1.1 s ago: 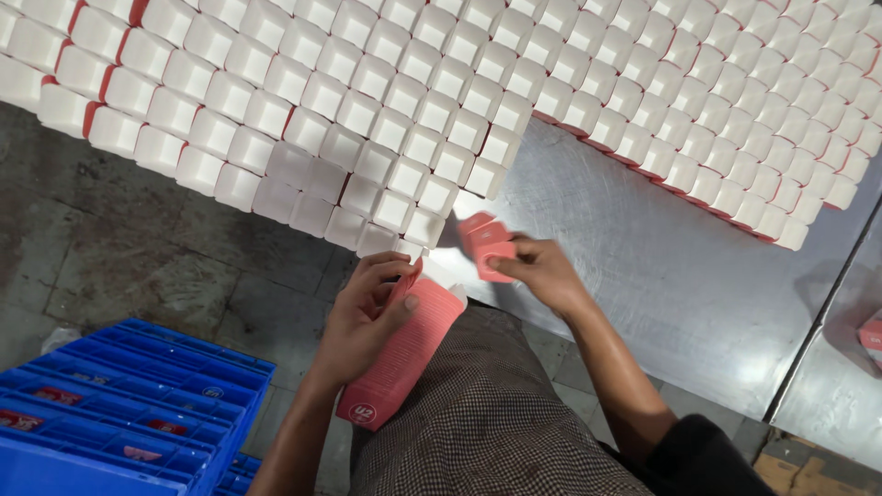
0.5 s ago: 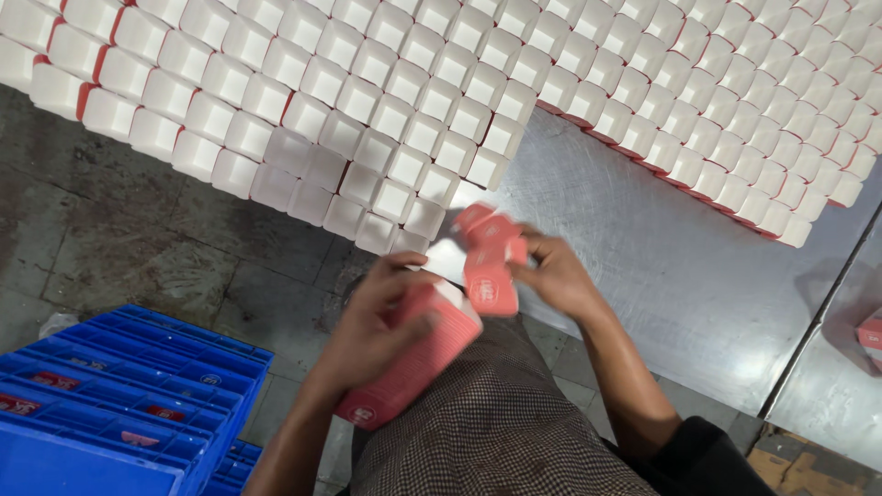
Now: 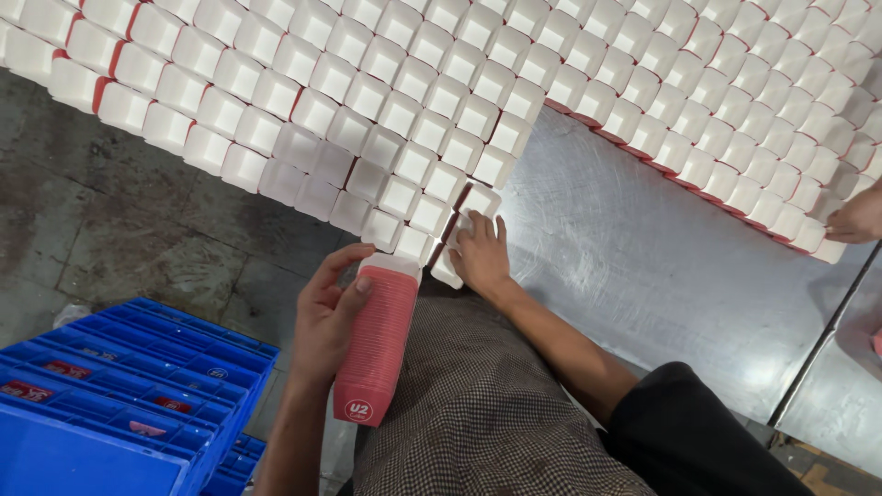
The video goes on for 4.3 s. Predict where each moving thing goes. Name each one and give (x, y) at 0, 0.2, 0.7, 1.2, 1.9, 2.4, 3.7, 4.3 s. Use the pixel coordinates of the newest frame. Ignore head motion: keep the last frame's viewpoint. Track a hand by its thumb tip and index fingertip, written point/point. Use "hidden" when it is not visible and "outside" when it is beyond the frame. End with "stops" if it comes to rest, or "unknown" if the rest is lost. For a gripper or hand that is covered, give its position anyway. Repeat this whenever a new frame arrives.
stack of red paper cups: (376, 340) (375, 341) (374, 332) (330, 315) (351, 329) (399, 354) (450, 351) (421, 321)
small bunch of red-and-white paper cups: hidden hidden hidden hidden hidden hidden (516, 258) (529, 211)
left hand: (367, 280)/(370, 249) (367, 280)/(370, 249) (371, 269)/(373, 239) (294, 245)/(298, 234) (332, 258)/(335, 245) (426, 302)/(425, 276) (475, 336)/(478, 302) (422, 275)/(422, 249)
right hand: (453, 254)/(462, 238) (445, 243)/(456, 225) (439, 241)/(452, 223) (398, 288)/(400, 284) (394, 289)/(406, 288) (465, 305)/(457, 304) (532, 262)/(534, 251) (532, 229)/(537, 208)

